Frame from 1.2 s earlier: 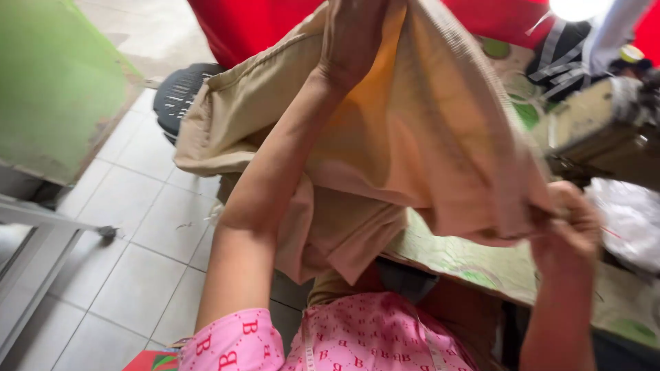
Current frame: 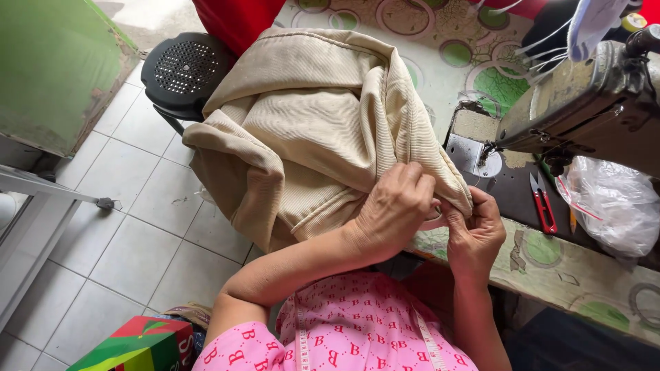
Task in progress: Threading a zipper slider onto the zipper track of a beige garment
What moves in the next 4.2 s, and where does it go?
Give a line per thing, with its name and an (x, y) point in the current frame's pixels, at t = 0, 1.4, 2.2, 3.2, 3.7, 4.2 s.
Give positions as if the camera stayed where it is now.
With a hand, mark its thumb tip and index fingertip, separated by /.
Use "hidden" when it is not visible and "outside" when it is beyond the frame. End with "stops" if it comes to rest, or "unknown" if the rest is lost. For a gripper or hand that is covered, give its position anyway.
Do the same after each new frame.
beige corduroy garment with zipper: (320, 129) (322, 135) (324, 135) (309, 145) (297, 113) (339, 117)
left hand: (437, 202)/(426, 187) (457, 184)/(465, 175) (396, 64)/(418, 49) (265, 84)/(256, 60) outside (315, 126)/(304, 79)
right hand: (443, 200)/(459, 190) (448, 199)/(457, 200) (433, 218)/(437, 220) (361, 85)/(378, 69) (354, 123)/(357, 98) (367, 140)/(362, 131)

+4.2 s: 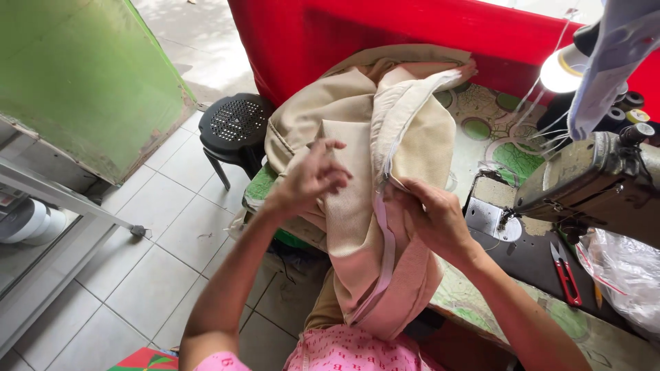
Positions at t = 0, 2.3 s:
beige corduroy garment with zipper: (371, 175) (378, 195)
left hand: (350, 181)/(344, 142) (395, 141)/(394, 144)

